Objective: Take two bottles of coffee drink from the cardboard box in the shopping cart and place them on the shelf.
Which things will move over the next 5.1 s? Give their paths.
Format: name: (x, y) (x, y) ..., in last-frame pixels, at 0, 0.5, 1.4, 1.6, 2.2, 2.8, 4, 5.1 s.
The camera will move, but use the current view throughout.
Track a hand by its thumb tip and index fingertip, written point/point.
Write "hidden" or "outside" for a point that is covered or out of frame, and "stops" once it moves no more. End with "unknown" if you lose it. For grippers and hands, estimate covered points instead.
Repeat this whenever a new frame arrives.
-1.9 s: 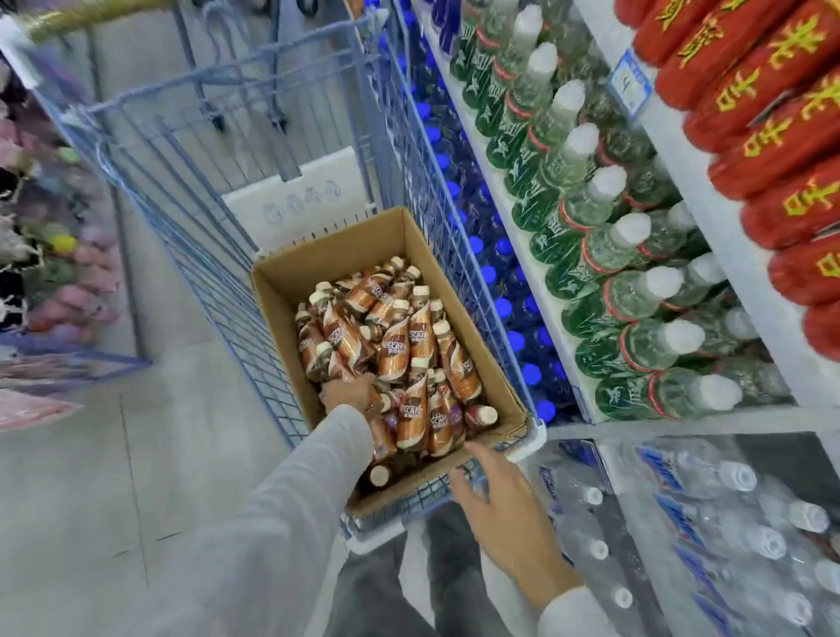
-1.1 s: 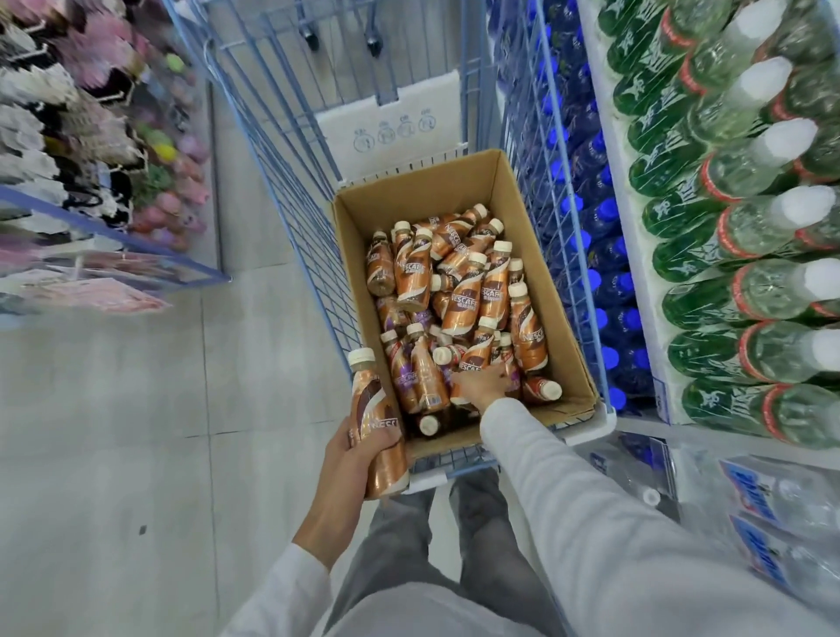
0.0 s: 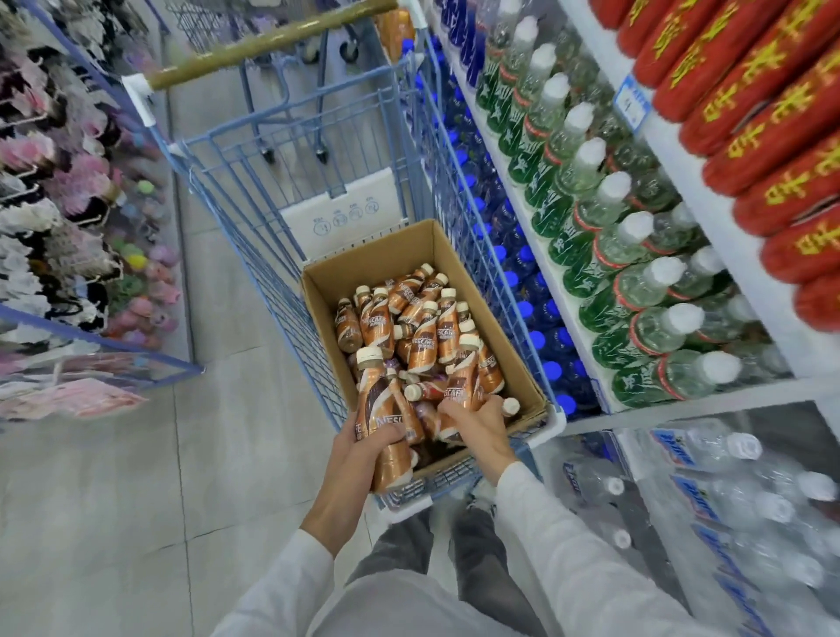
brown Nescafe coffee bottle: (381, 420) (567, 406) hidden hidden hidden hidden hidden hidden
brown Nescafe coffee bottle: (459, 387) (684, 438) hidden hidden hidden hidden hidden hidden
left hand: (413, 427)/(397, 404) (578, 430)/(577, 395) unknown
right hand: (444, 402)/(477, 392) (610, 442)/(660, 422) unknown

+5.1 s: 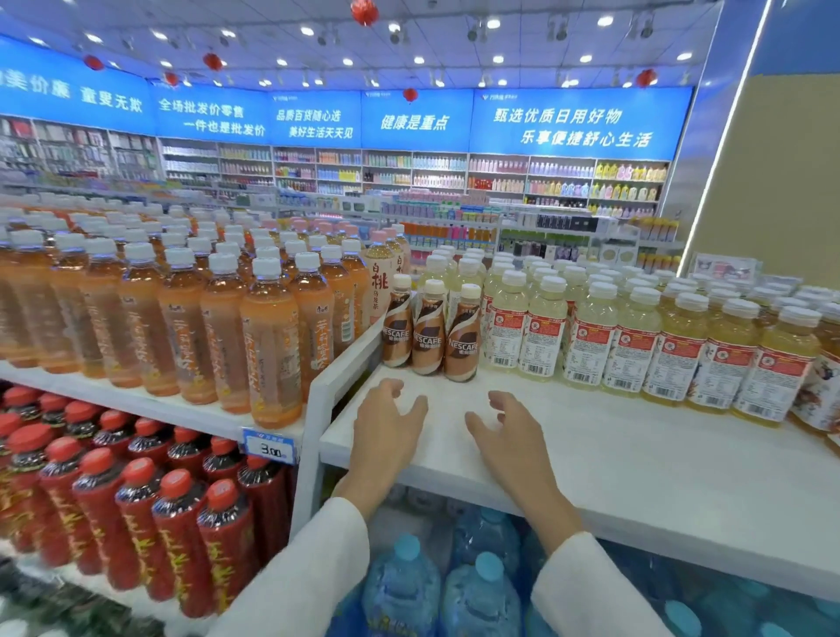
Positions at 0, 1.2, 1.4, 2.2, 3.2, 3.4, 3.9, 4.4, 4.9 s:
brown Nescafe coffee bottle: hidden outside outside outside hidden outside outside (549, 603) (539, 403)
brown Nescafe coffee bottle: hidden outside outside outside outside outside outside (634, 603) (640, 423)
left hand: (424, 393)/(402, 379) outside outside outside outside outside outside outside/(553, 599) (571, 445)/(537, 400)
right hand: (469, 410)/(489, 389) outside outside outside outside outside outside outside/(614, 608) (594, 461)/(633, 421)

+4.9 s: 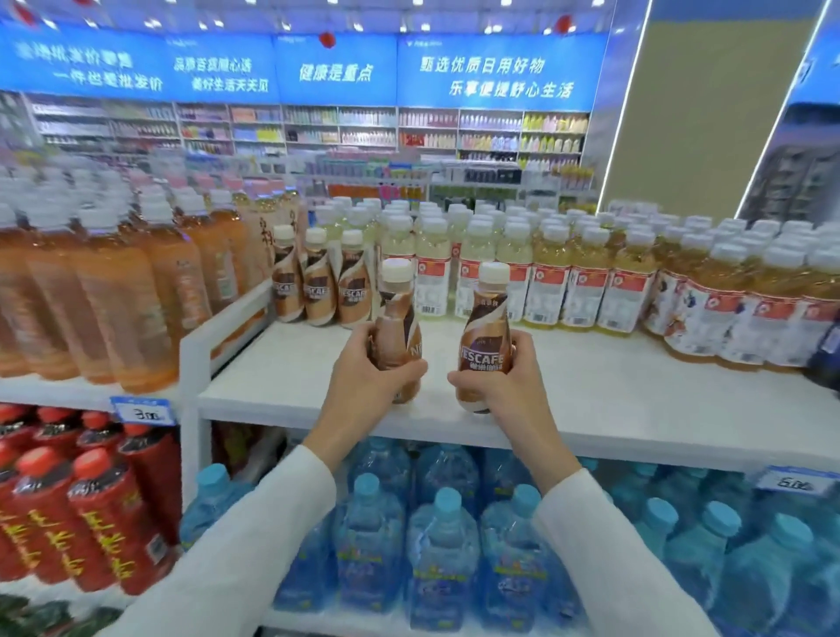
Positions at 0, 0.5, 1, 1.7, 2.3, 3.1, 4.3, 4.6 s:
brown Nescafe coffee bottle: (396, 331) (400, 340) (418, 342) (389, 292) stops
brown Nescafe coffee bottle: (484, 338) (480, 347) (467, 345) (426, 297) (422, 288) stops
left hand: (429, 366)/(400, 330) (438, 384)/(387, 340) (423, 388)/(405, 343) (399, 325)/(382, 309) (391, 314)/(372, 303) (386, 338)/(362, 327) outside outside
right hand: (447, 376)/(484, 339) (449, 383)/(496, 348) (444, 391)/(468, 349) (409, 330)/(431, 308) (408, 322)/(429, 300) (431, 347)/(451, 328) outside outside

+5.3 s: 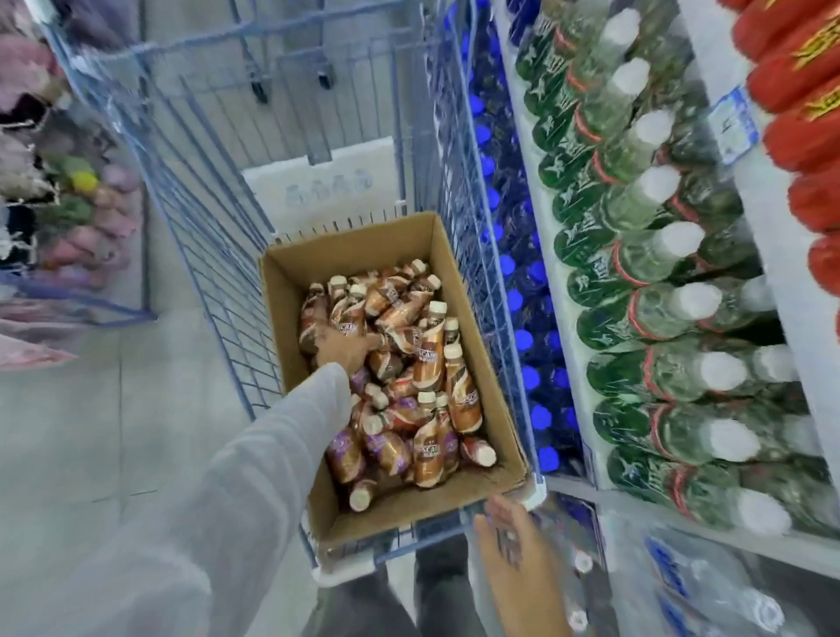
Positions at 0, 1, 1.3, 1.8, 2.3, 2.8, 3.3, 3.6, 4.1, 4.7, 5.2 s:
brown Nescafe coffee bottle: (349, 319) (311, 486) (324, 466) (449, 455) outside hidden hidden hidden hidden hidden hidden
brown Nescafe coffee bottle: (461, 390) (455, 382) (455, 399) (554, 491) outside hidden hidden hidden hidden hidden hidden
left hand: (379, 335)/(323, 327) (346, 501)/(320, 494) (357, 484)/(330, 467) (482, 514)/(453, 459) outside unknown
right hand: (471, 517)/(476, 496) (447, 408)/(469, 386) (442, 412)/(467, 392) (535, 492)/(570, 466) outside unknown

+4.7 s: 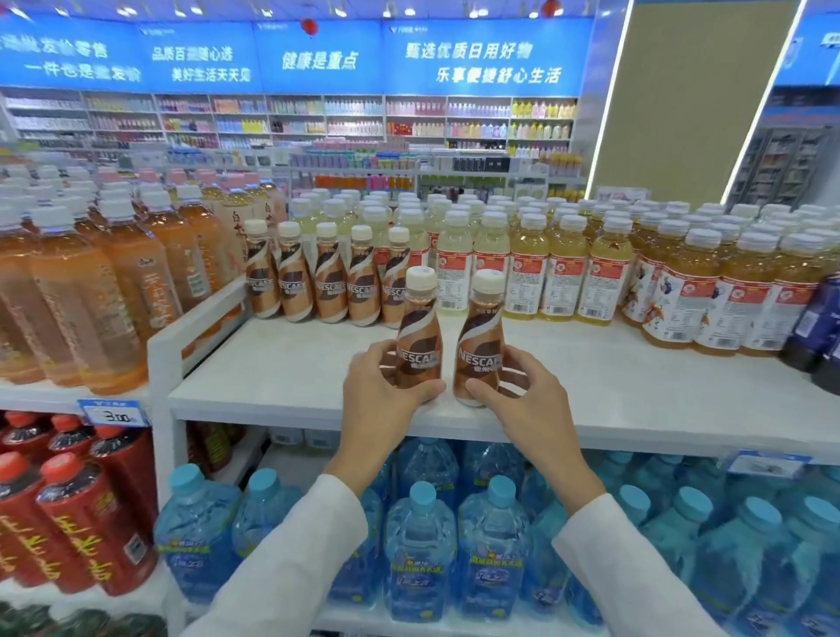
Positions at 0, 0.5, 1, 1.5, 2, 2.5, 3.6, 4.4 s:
brown Nescafe coffee bottle: (419, 336) (297, 311) (248, 284) stops
brown Nescafe coffee bottle: (480, 339) (337, 312) (282, 285) stops
left hand: (446, 384)/(406, 344) (325, 350)/(290, 331) (269, 319)/(249, 314) (265, 317)/(242, 319) (262, 316)/(240, 319) (257, 326)/(240, 331) outside outside
right hand: (464, 383)/(489, 346) (328, 352)/(346, 327) (272, 321)/(298, 301) (273, 319)/(308, 299) (278, 317)/(312, 296) (314, 339)/(340, 318) outside outside

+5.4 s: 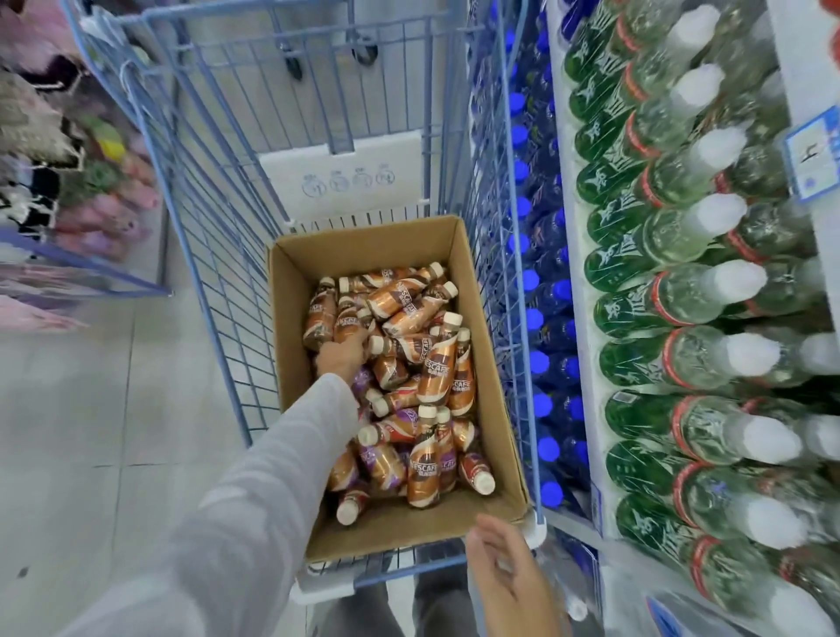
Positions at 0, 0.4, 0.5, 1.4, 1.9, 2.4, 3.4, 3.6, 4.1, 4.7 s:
brown Nescafe coffee bottle: (349, 323) (327, 405) (318, 429) (550, 628) hidden hidden hidden hidden hidden hidden
brown Nescafe coffee bottle: (438, 361) (438, 361) (439, 358) (645, 542) hidden hidden hidden hidden hidden hidden
left hand: (367, 330)/(339, 352) (346, 417)/(343, 419) (339, 451)/(339, 448) (541, 618)/(514, 536) unknown
right hand: (464, 529)/(468, 517) (433, 401)/(456, 395) (416, 381)/(458, 373) (618, 623)/(665, 600) unknown

